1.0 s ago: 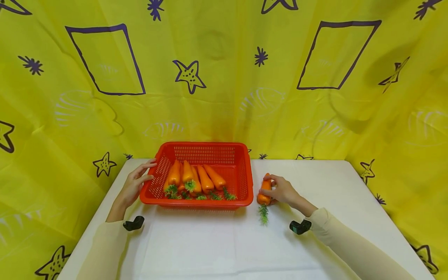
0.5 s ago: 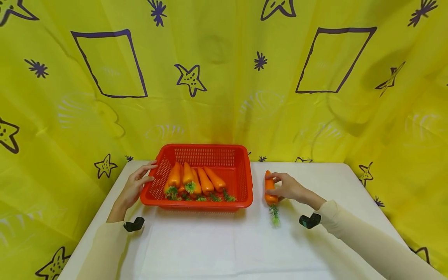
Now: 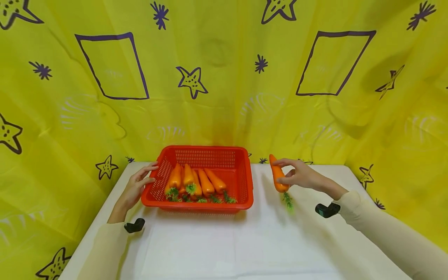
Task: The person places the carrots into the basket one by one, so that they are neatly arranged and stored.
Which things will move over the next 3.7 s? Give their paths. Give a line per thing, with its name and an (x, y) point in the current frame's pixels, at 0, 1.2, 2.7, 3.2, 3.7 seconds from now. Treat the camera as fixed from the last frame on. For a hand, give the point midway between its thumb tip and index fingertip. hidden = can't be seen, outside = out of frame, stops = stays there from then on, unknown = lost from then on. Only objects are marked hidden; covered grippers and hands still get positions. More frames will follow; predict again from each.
orange carrot with green leaves: (279, 176) (240, 160) (202, 179) stops
right hand: (279, 174) (238, 158) (198, 173) (197, 173) (199, 168)

